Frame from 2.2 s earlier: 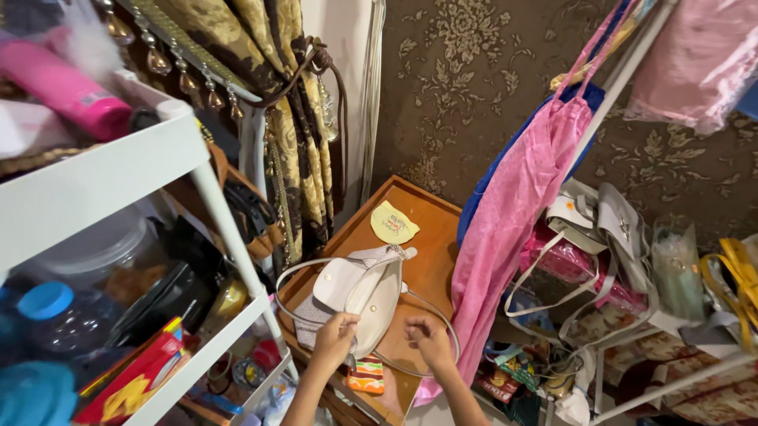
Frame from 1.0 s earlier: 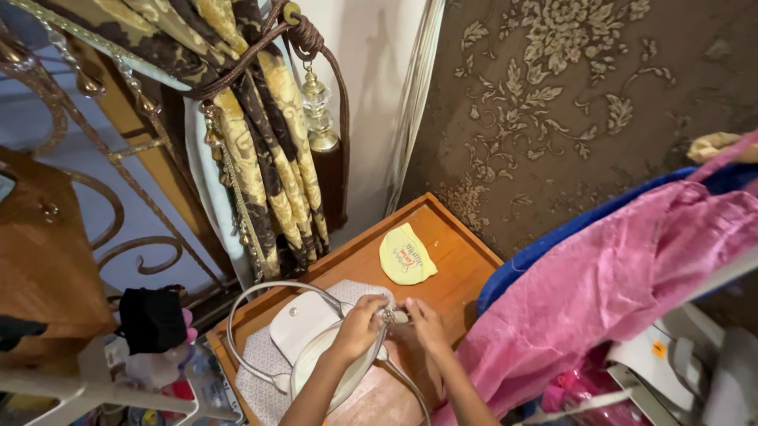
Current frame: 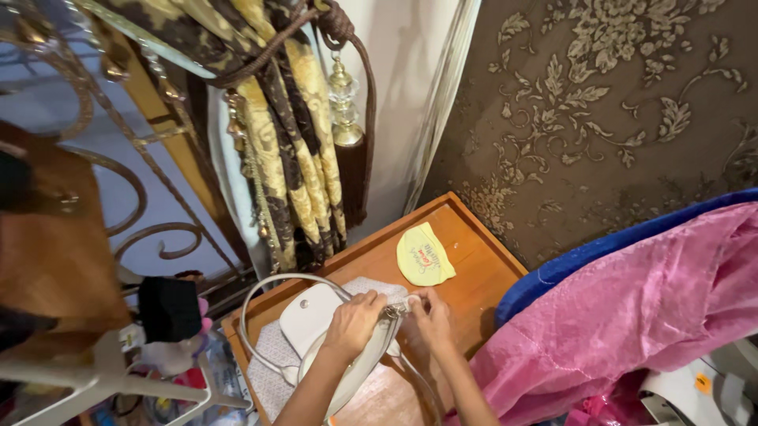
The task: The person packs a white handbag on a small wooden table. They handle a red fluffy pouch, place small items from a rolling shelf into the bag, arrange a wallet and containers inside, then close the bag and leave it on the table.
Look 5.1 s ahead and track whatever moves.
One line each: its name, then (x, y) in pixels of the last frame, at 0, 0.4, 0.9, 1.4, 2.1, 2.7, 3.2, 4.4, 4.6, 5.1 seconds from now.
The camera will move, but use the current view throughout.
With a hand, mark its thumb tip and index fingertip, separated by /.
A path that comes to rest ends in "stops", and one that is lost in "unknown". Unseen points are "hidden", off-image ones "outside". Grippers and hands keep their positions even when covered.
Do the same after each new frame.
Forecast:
white handbag: (338, 349) (337, 333) (345, 324) (337, 323) (331, 325) (329, 337) (333, 336) (341, 335) (341, 335) (336, 339)
left hand: (374, 313)/(380, 306) (361, 319)/(365, 314) (297, 340)/(301, 333) (242, 341)/(247, 328) (232, 342)/(238, 337) (218, 354)/(224, 348) (224, 345)/(234, 335) (297, 303)/(289, 297) (284, 305)/(277, 289) (292, 312)/(304, 305)
right hand: (414, 302)/(415, 301) (401, 278)/(402, 279) (423, 259)/(422, 259) (416, 252)/(418, 249) (337, 304)/(339, 276) (325, 331)/(318, 309) (331, 328)/(327, 299) (332, 297)/(328, 287) (336, 284)/(333, 278) (334, 269)/(335, 276)

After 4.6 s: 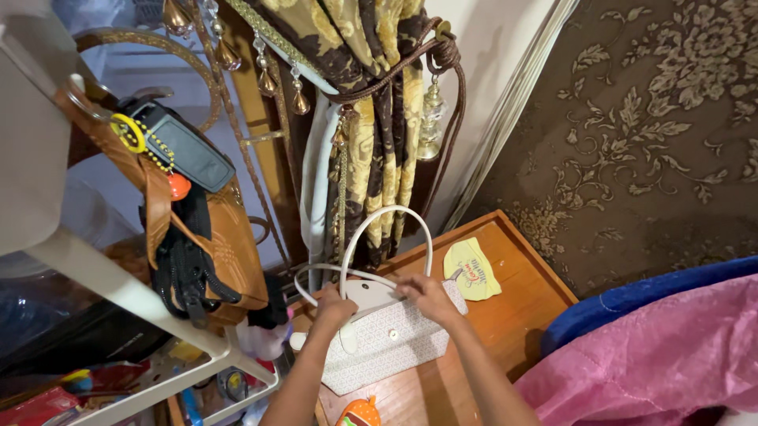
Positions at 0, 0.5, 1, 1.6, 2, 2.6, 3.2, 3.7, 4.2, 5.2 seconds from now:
orange burger-shaped pouch: (359, 414) (359, 414) (359, 414) (359, 414) outside (372, 397) (321, 422) outside outside outside
left hand: (350, 302)/(343, 286) (361, 310)/(372, 304) (360, 297)/(334, 273) (330, 346)/(321, 316) (321, 391)/(325, 372) (325, 419)/(334, 401) outside outside outside outside
right hand: (402, 288)/(398, 282) (405, 274)/(403, 280) (402, 310)/(408, 304) (397, 348)/(398, 340) (368, 425)/(367, 405) (387, 385)/(382, 382) outside outside outside outside

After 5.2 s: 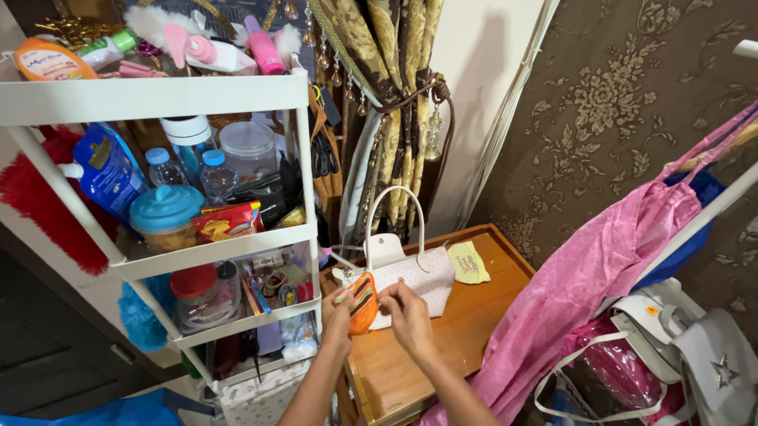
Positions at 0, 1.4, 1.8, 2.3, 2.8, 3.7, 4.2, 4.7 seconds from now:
orange burger-shaped pouch: (361, 303) (367, 291) (372, 292) (372, 303) (352, 285) (353, 277) (345, 299) (344, 302)
left hand: (350, 289)/(345, 285) (379, 310)/(364, 278) (382, 312)/(370, 285) (364, 282)/(372, 282) (335, 272)/(347, 271) (327, 277)/(348, 269) (320, 296)/(343, 291) (318, 302)/(336, 295)
right hand: (383, 298)/(382, 300) (382, 291)/(386, 285) (386, 286)/(391, 281) (383, 282)/(384, 278) (385, 282)/(386, 281) (372, 298)/(385, 283) (363, 306)/(372, 294) (358, 329)/(361, 326)

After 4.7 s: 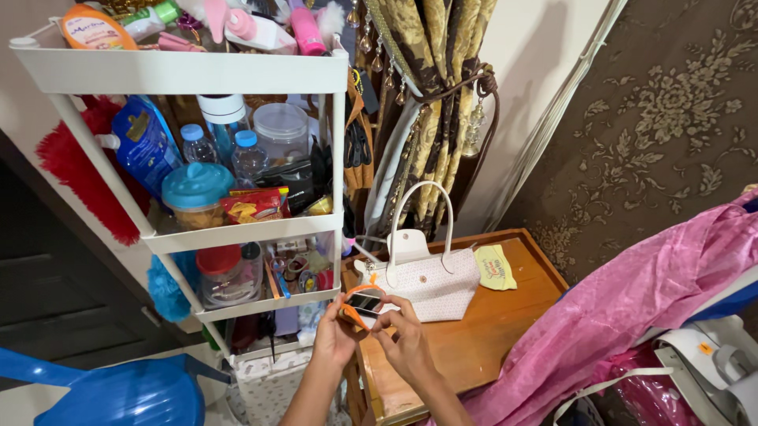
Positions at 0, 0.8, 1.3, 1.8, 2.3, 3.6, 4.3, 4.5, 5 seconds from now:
orange burger-shaped pouch: (364, 308) (361, 329) (349, 356) (303, 345) (263, 346) (222, 348) (219, 352) (222, 353) (240, 330)
left hand: (337, 295)/(356, 290) (335, 317)/(349, 315) (338, 349)/(333, 337) (294, 349)/(296, 329) (249, 345)/(269, 333) (198, 338)/(224, 329) (208, 346)/(226, 340) (208, 346)/(227, 342) (225, 325)/(249, 322)
right hand: (375, 330)/(379, 328) (374, 343)/(377, 321) (358, 363)/(355, 348) (312, 342)/(321, 332) (276, 341)/(280, 335) (236, 360)/(239, 355) (222, 364)/(222, 353) (222, 360)/(223, 350) (253, 335)/(243, 301)

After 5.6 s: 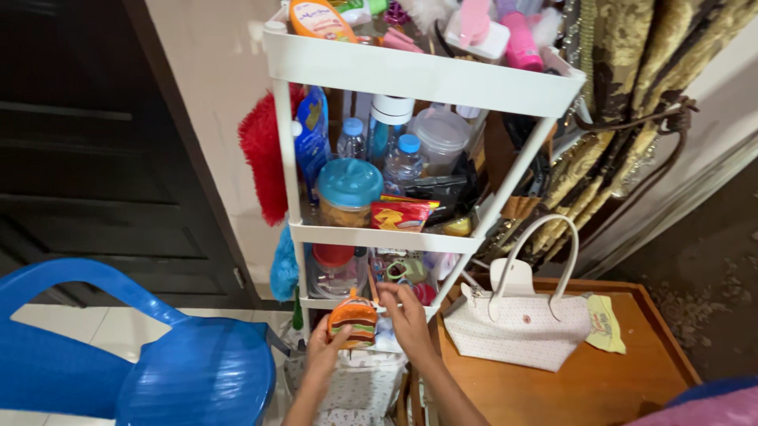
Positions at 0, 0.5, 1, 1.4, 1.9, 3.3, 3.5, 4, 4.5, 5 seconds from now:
orange burger-shaped pouch: (353, 323) (323, 306) (320, 305) (320, 309) (319, 308) (320, 310) (320, 311) (305, 316) (308, 319) (308, 312)
small jar with red lid: (333, 259) (332, 260) (379, 266) (396, 267) stops
clear plastic lidded box: (336, 282) (336, 282) (336, 282) (336, 282) (336, 282) (336, 282) (336, 282) (347, 273) (352, 272) (355, 276)
left hand: (351, 326)/(350, 310) (319, 306)/(320, 293) (315, 308)/(318, 297) (316, 312)/(319, 301) (314, 311)/(318, 299) (317, 311)/(321, 297) (315, 313)/(321, 299) (300, 315)/(305, 299) (304, 319)/(311, 302) (303, 311)/(311, 295)
right hand: (384, 297)/(380, 286) (341, 248)/(348, 249) (385, 263)/(394, 255) (401, 257)/(416, 256) (364, 252)/(371, 248) (387, 267)/(394, 263) (374, 273)/(379, 270) (357, 275)/(360, 272) (393, 268)/(396, 263) (367, 279)/(375, 280)

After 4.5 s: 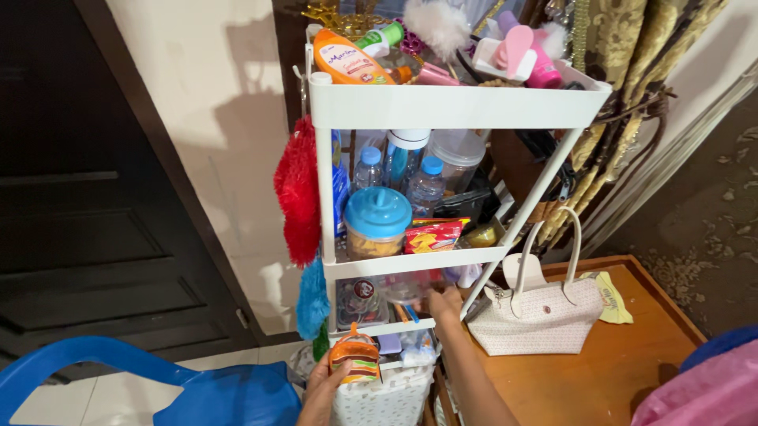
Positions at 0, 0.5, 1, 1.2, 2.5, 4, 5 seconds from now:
orange burger-shaped pouch: (354, 357) (355, 351) (361, 343) (362, 337) (365, 340) (387, 367) (393, 351)
left hand: (352, 359)/(352, 339) (351, 352)/(353, 332) (359, 344)/(361, 326) (359, 338)/(361, 323) (360, 340)/(352, 319) (367, 371)/(378, 360) (373, 357)/(379, 344)
right hand: (427, 288)/(427, 283) (404, 304)/(411, 304) (393, 305)/(399, 310) (394, 306)/(405, 310) (390, 300)/(399, 283) (395, 301)/(388, 304) (405, 262)/(397, 270)

